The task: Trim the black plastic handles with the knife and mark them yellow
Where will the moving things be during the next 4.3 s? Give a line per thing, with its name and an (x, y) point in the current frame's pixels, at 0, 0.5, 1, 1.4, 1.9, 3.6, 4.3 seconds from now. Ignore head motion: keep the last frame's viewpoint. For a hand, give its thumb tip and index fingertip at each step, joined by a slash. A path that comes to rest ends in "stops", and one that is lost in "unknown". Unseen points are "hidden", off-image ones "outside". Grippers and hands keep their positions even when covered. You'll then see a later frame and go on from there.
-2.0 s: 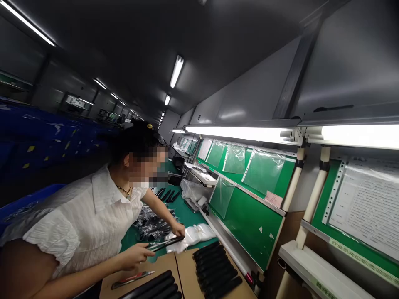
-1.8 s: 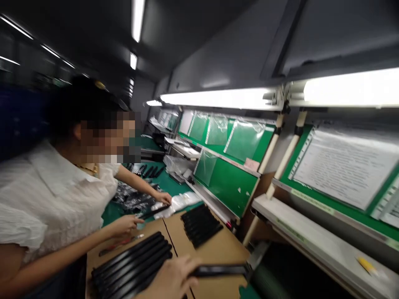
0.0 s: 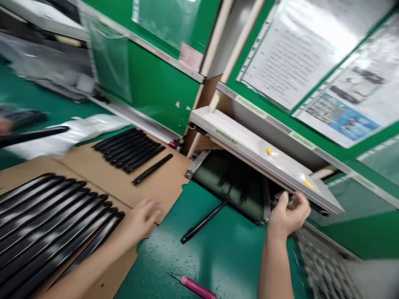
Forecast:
pink-handled trimming knife: (195, 287) (197, 295) outside (214, 296) (211, 267) (238, 228) outside
long black plastic handle: (204, 222) (202, 229) (202, 224) (204, 236) (189, 232) (178, 250) (178, 250)
long black plastic handle: hidden (244, 187) (244, 187) (244, 187) (244, 187) (250, 192) (197, 182)
left hand: (158, 210)/(160, 203) (191, 235)/(194, 228) (198, 231)/(196, 225) (205, 246)/(198, 250) (201, 242)/(199, 230) (177, 247)/(181, 229) (194, 199)/(194, 191)

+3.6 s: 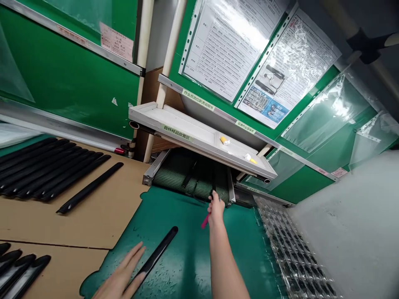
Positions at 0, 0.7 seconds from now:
pink-handled trimming knife: (206, 219) outside
long black plastic handle: (214, 183) (151, 188)
left hand: (142, 267)/(147, 245) (149, 207)/(151, 198)
right hand: (214, 189)/(209, 198) (172, 265)/(168, 280)

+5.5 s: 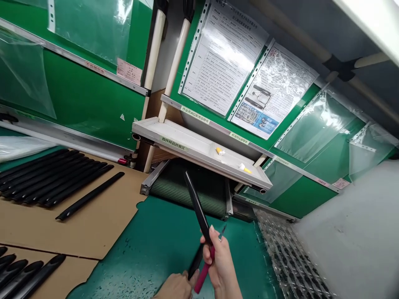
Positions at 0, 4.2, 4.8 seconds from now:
pink-handled trimming knife: (206, 266) (111, 273) (109, 287)
long black plastic handle: (195, 264) (55, 290) (75, 288)
long black plastic handle: (199, 213) hidden outside
left hand: outside/(197, 280) outside/(83, 269) (89, 296)/(114, 265)
right hand: (212, 225)/(204, 234) (114, 280)/(113, 259) (105, 294)/(105, 263)

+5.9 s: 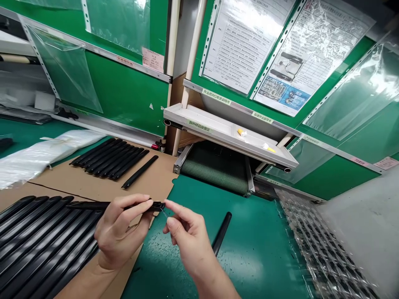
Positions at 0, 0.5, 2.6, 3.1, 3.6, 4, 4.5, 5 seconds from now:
pink-handled trimming knife: (166, 216) (188, 196) hidden hidden (147, 240) (157, 241) (157, 246) (157, 236)
long black plastic handle: (118, 206) (151, 211) (131, 213) (135, 218) (129, 209) (140, 208) (135, 206) (132, 204)
left hand: (151, 206)/(152, 206) (163, 214)/(164, 202) (139, 191)/(140, 191) (135, 192)/(140, 202) (140, 185)/(143, 185) (147, 187)/(155, 184) (146, 187)/(150, 183) (135, 189)/(146, 183)
right hand: (165, 218)/(162, 201) (189, 198)/(181, 189) unknown

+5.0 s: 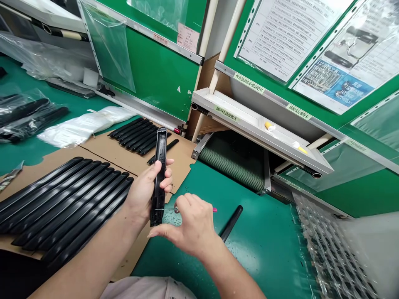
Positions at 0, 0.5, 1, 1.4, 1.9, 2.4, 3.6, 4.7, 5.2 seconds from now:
pink-handled trimming knife: (180, 209) (177, 217) (181, 214) (175, 226) (177, 206) (182, 212) (183, 216) (192, 217) (177, 208)
long black plastic handle: (159, 177) (159, 179) (157, 180) (155, 177) (153, 176) (157, 177) (159, 179) (165, 170) (161, 176)
left hand: (162, 164)/(172, 160) (164, 167)/(171, 164) (163, 168)/(168, 164) (161, 164)/(168, 160) (154, 160)/(160, 169) (164, 160)/(166, 180) (159, 162)/(177, 161) (166, 155)/(182, 154) (164, 148)/(173, 156)
right hand: (144, 236)/(178, 218) (140, 240)/(176, 224) (146, 236)/(180, 219) (147, 234)/(179, 237) (179, 208)/(169, 208) (169, 213)/(171, 208) (178, 212)/(184, 225) (192, 197)/(179, 206) (169, 211)/(169, 206)

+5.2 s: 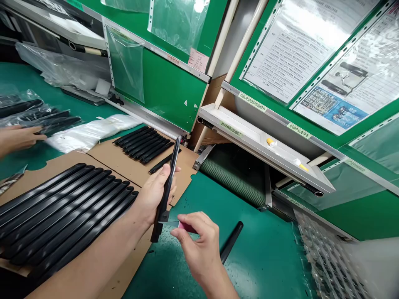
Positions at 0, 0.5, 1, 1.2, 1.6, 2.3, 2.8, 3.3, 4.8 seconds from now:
pink-handled trimming knife: (181, 224) (191, 212) (202, 193) (193, 194) (207, 190) (182, 224) (180, 228) (184, 224) (195, 197)
long black plastic handle: (167, 189) (163, 185) (136, 192) (137, 199) (156, 176) (170, 195) (169, 193) (160, 179) hidden
left hand: (172, 162)/(180, 169) (176, 168)/(169, 179) (174, 181)/(171, 187) (174, 184)/(173, 191) (165, 170)/(169, 174) (171, 172)/(179, 189) (173, 170)/(178, 187) (172, 175)/(167, 190) unknown
right hand: (172, 228)/(173, 221) (177, 206)/(176, 217) (202, 190)/(198, 186) (191, 195)/(191, 190) (212, 191)/(201, 200) (164, 222)/(168, 226) (176, 232)/(171, 223) (165, 229)/(173, 241) (189, 198)/(190, 192)

